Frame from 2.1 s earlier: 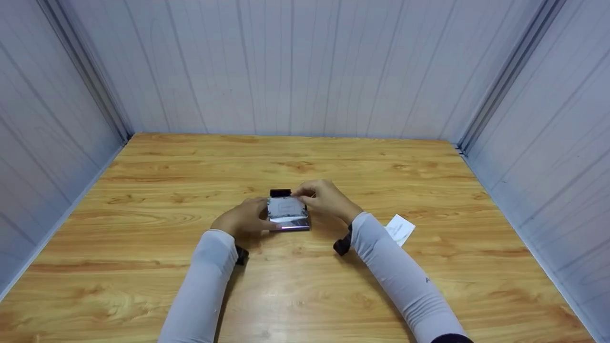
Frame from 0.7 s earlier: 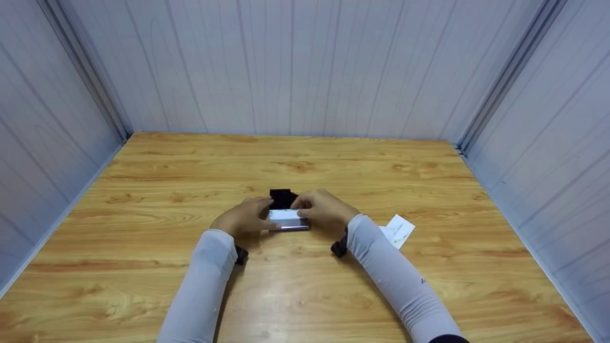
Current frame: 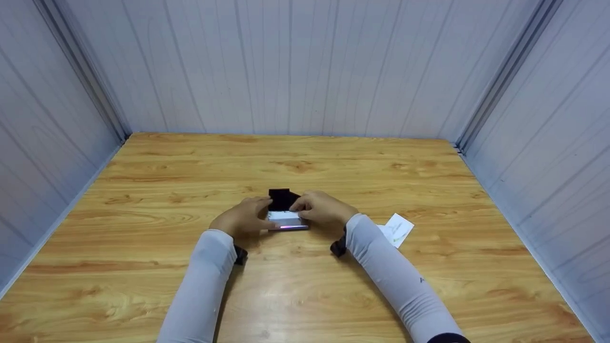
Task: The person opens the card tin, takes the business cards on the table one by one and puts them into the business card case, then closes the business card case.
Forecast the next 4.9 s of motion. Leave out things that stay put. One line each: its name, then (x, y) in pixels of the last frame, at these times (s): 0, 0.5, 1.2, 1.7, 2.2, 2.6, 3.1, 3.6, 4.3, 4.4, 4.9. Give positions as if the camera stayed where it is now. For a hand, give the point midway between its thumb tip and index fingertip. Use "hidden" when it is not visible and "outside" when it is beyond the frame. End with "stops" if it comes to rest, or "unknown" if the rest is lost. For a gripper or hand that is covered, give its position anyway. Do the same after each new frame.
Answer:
white business card with leaf pattern: (383, 230) (383, 230) (383, 230) (383, 230) (383, 230) (385, 242) (384, 242) (384, 241) (385, 241) (385, 240) (377, 235)
right hand: (291, 212) (290, 211) (307, 206) (341, 208) (377, 225) (377, 233) (379, 236) (377, 234) (372, 230) (372, 226) (374, 217)

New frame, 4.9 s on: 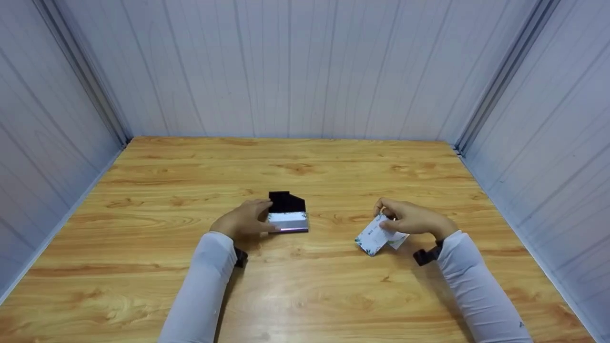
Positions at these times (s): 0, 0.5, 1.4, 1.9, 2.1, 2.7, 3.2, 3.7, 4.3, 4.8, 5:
white business card with leaf pattern: (375, 235) (369, 225) (347, 215) (318, 203) (305, 201) (288, 207) (287, 211) (287, 212) (285, 217) stops
right hand: (374, 218) (367, 213) (347, 207) (322, 195) (309, 193) (291, 197) (290, 201) (291, 204) (292, 212) stops

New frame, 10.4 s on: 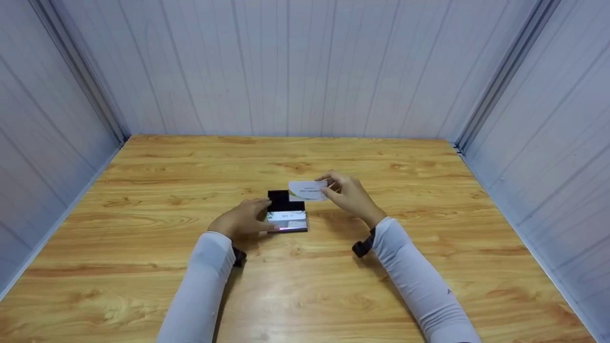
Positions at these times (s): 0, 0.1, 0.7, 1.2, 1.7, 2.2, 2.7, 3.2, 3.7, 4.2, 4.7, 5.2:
white business card with green swoosh: (308, 191) (302, 194) (286, 204) (286, 209) (286, 211) stops
right hand: (315, 184) (310, 187) (293, 194) (294, 201) (295, 205) (294, 213) (292, 213) (301, 219) stops

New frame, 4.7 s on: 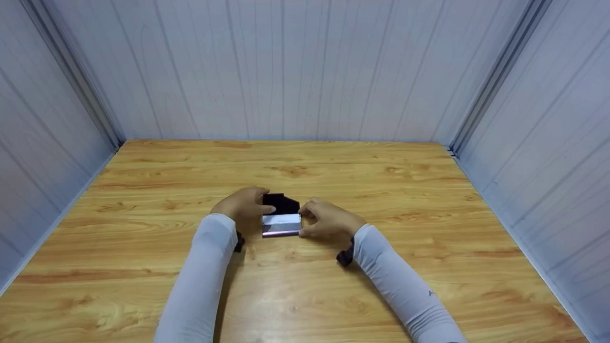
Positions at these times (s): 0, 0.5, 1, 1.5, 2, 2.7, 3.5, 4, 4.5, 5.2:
blue and silver business card case: (281, 215) (281, 215) (281, 214) (282, 213) (282, 224) (283, 224) (283, 224) (282, 224) (292, 227) (308, 233)
right hand: (297, 222) (297, 222) (296, 222) (298, 223) (299, 223) (299, 223) (297, 222) (292, 222) (301, 225) (318, 232)

